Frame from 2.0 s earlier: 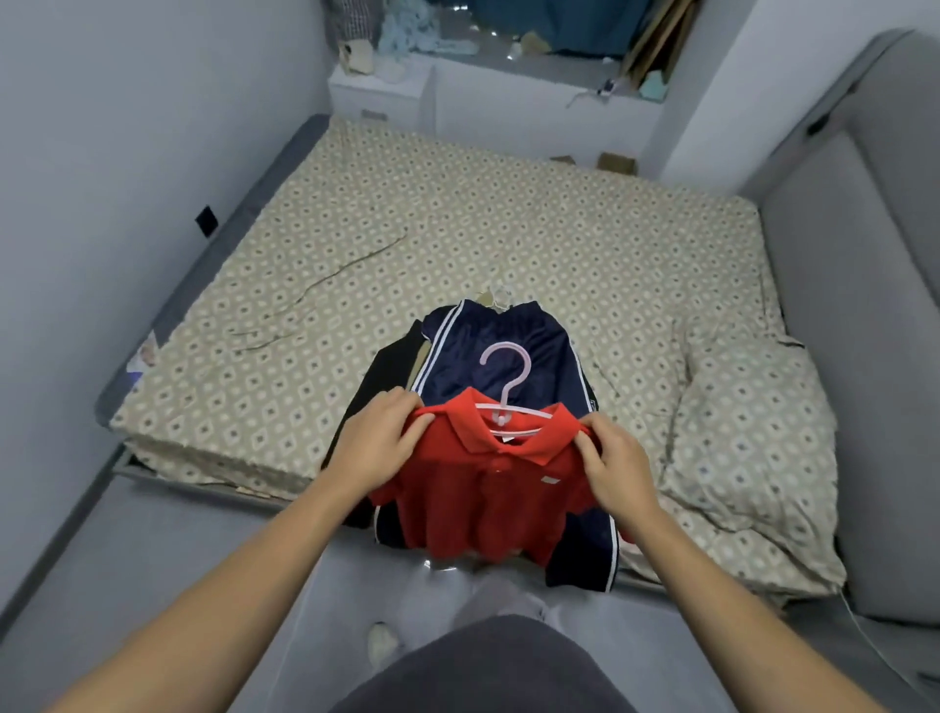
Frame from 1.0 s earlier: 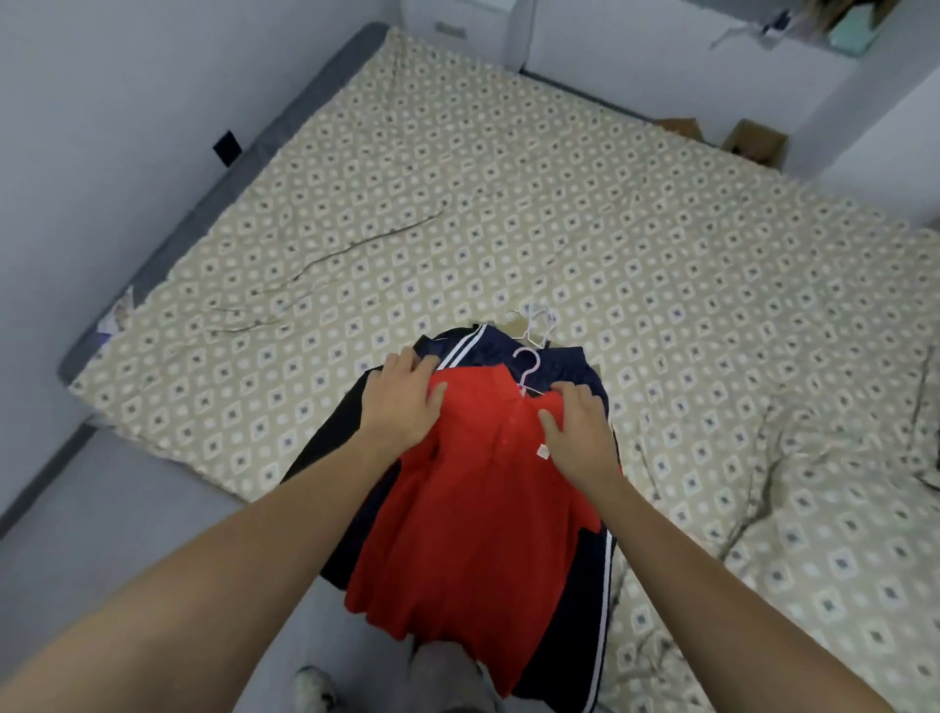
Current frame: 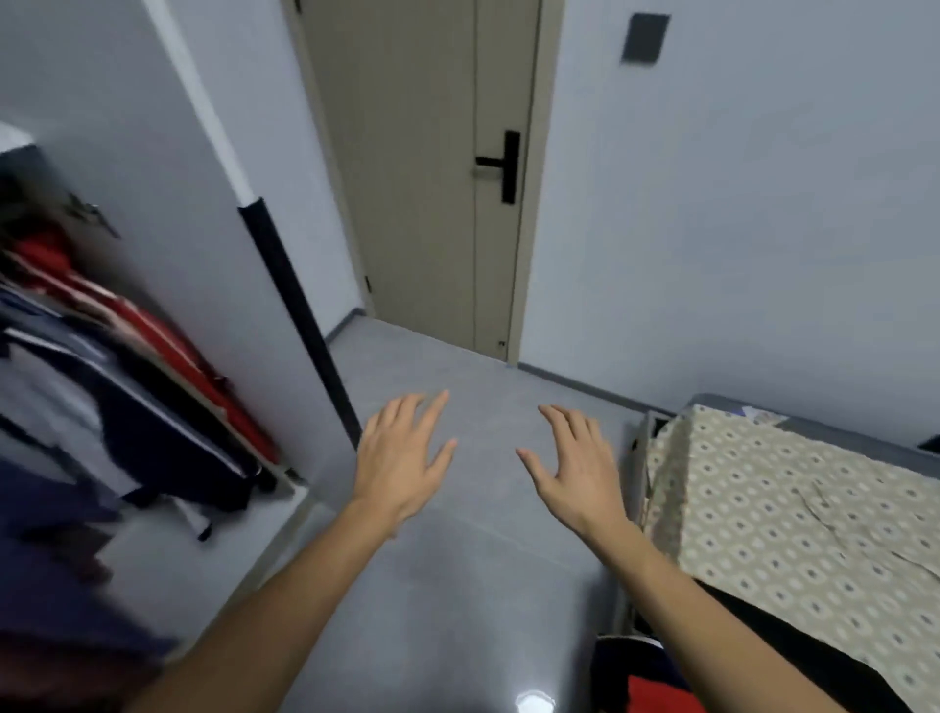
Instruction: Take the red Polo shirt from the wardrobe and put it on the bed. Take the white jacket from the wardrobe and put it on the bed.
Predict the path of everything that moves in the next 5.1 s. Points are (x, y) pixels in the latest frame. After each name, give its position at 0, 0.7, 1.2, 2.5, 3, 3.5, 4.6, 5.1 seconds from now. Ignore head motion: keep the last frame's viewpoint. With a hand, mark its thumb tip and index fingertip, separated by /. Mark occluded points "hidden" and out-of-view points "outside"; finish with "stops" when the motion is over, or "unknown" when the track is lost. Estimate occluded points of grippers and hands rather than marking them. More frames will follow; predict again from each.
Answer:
white and navy jacket on hanger: (117, 426) (117, 426) (117, 426) (128, 412) (113, 427) (90, 412) (231, 478) (422, 563)
left hand: (449, 436)/(438, 394) (24, 452)/outside outside outside outside outside (84, 418)/(64, 428) (351, 481)/(325, 477)
right hand: (521, 444)/(543, 407) (114, 417)/(123, 381) (35, 356)/(37, 328) (90, 327)/(53, 304) (57, 308)/(57, 301) (25, 274)/(37, 272) (216, 405)/(233, 418) (460, 563)/(467, 592)

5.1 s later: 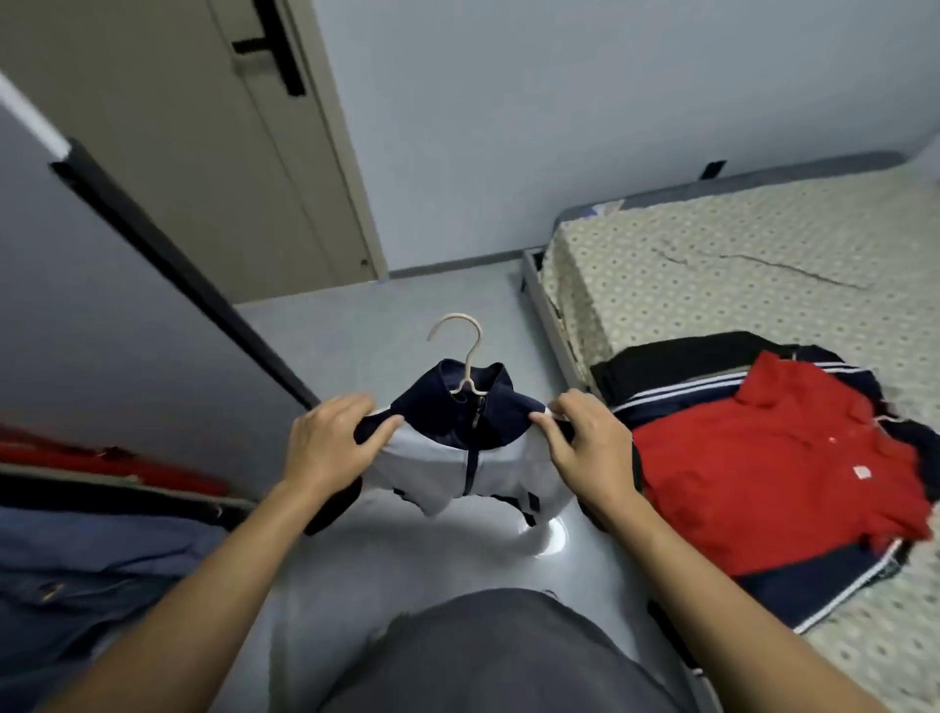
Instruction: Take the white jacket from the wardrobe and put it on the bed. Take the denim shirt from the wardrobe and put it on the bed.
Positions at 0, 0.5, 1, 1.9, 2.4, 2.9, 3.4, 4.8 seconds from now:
white and navy jacket on hanger: (467, 456) (668, 457) (778, 435) (797, 449) (763, 434) stops
left hand: (392, 416)/(360, 432) (666, 369)/(630, 366) (832, 325)/(802, 312) (909, 331)/(892, 331) (847, 259)/(831, 242) (562, 250)/(532, 224) (239, 441)/(178, 433) outside
right hand: (537, 408)/(556, 424) (802, 458)/(818, 485) outside outside (910, 301)/(926, 291) (642, 237)/(640, 210) (305, 381)/(281, 345) outside

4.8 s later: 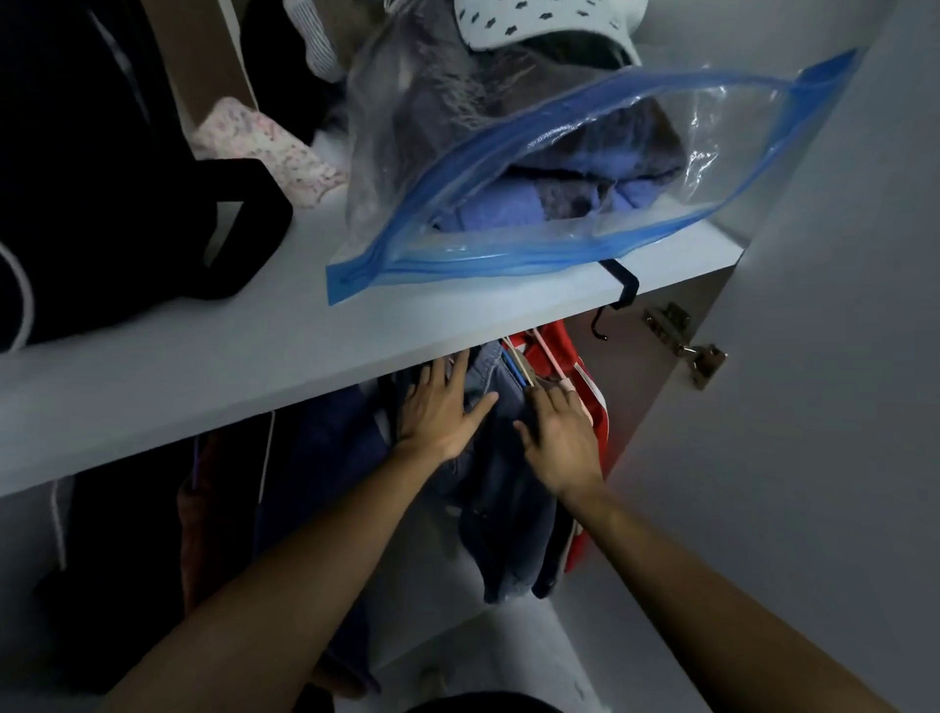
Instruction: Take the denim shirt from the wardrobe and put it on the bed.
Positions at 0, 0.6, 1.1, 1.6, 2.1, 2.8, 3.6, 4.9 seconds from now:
denim shirt on hanger: (502, 470) (505, 459) (490, 449) (484, 453) (499, 473) (537, 633) outside hidden
left hand: (492, 391)/(460, 343) (477, 368)/(434, 332) (414, 353)/(401, 350) (391, 363)/(388, 367) (407, 385)/(403, 393) (470, 552)/(471, 577) outside unknown
right hand: (519, 426)/(532, 397) (571, 399)/(565, 380) (573, 396)/(568, 375) (562, 357)/(569, 356) (585, 381)/(600, 396) (692, 598)/(705, 616) unknown

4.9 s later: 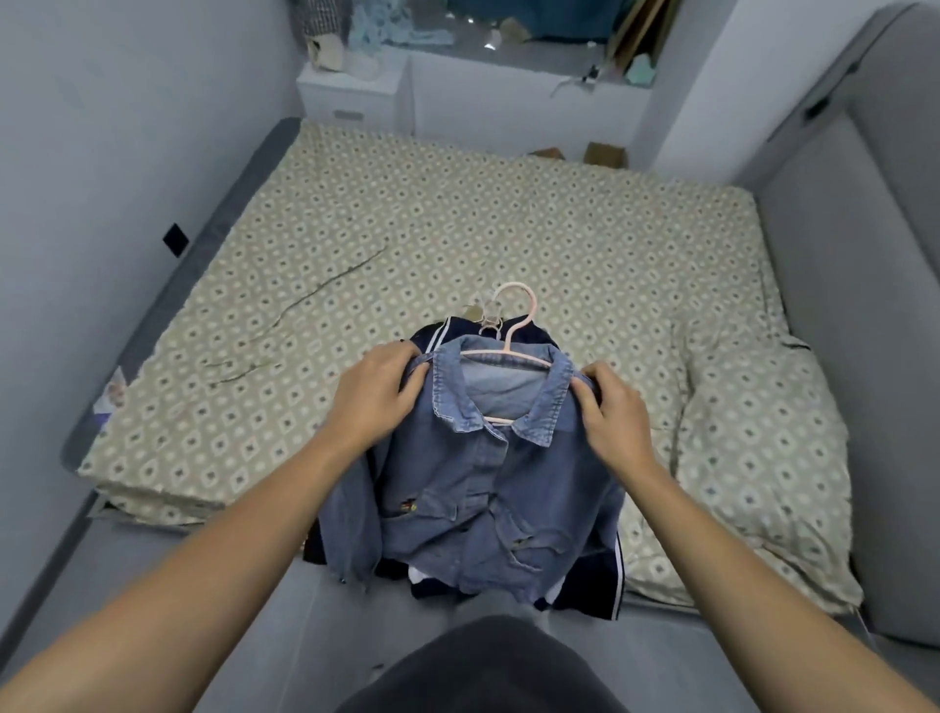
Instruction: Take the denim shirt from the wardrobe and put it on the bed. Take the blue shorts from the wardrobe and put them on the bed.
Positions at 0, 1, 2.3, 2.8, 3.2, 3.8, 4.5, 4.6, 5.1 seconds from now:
denim shirt on hanger: (477, 478) (511, 391) stops
left hand: (422, 365)/(415, 369) (357, 334)/(328, 316) unknown
right hand: (577, 379)/(582, 390) (420, 309)/(420, 291) unknown

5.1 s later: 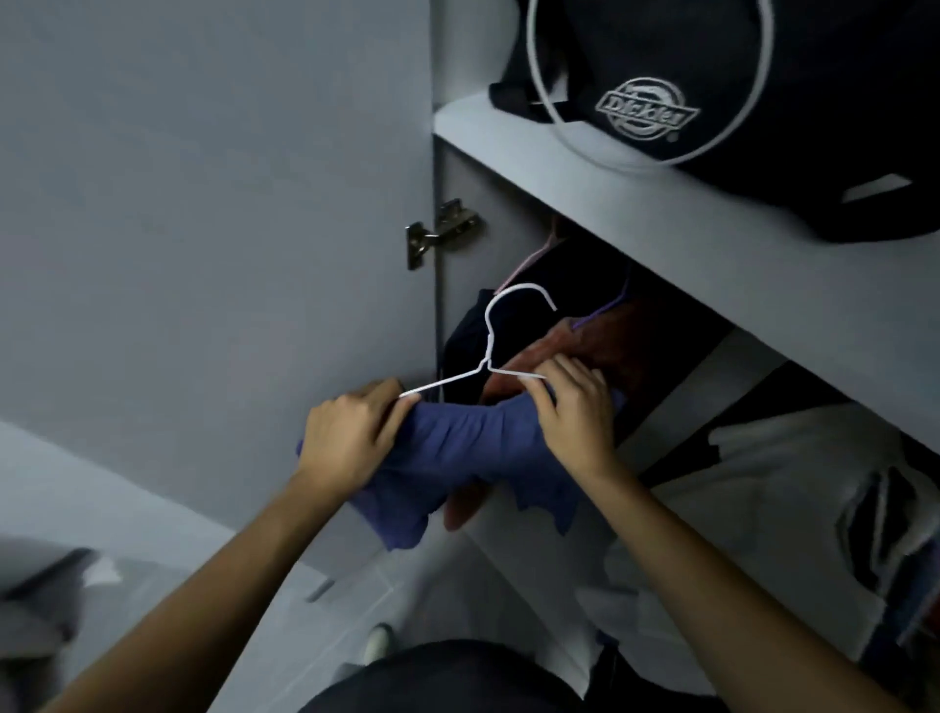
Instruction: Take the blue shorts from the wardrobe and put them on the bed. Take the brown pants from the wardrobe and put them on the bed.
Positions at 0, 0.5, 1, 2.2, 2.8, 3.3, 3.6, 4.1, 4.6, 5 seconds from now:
blue shorts on hanger: (467, 453) (299, 580) outside hidden outside outside outside outside hidden hidden
left hand: (408, 395)/(387, 415) (122, 643)/(116, 680) outside unknown
right hand: (533, 373)/(539, 389) (275, 501)/(309, 511) outside unknown

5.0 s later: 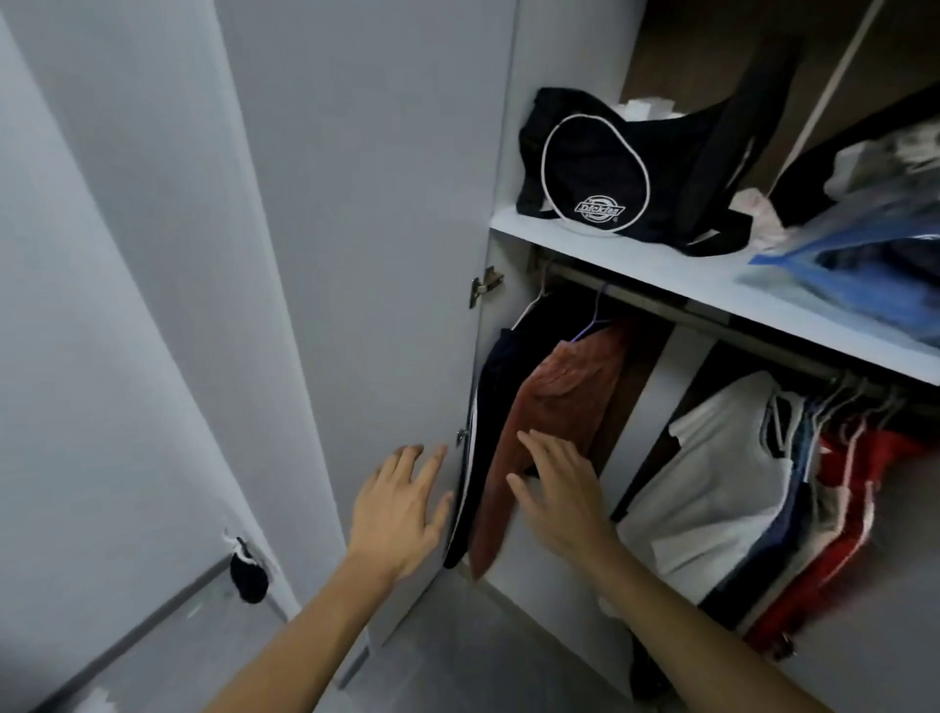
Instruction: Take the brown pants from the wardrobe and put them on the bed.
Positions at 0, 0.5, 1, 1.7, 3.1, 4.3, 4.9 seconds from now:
brown pants on hanger: (555, 412) (555, 412) (556, 407) (548, 412) (485, 435) outside hidden
left hand: (449, 491)/(439, 447) (524, 406)/(519, 378) (563, 359)/(552, 336) (557, 354)/(544, 355) (462, 385)/(445, 394) unknown
right hand: (513, 471)/(522, 434) (575, 410)/(591, 386) (585, 343)/(604, 317) (582, 325)/(586, 324) (525, 354)/(539, 329) outside unknown

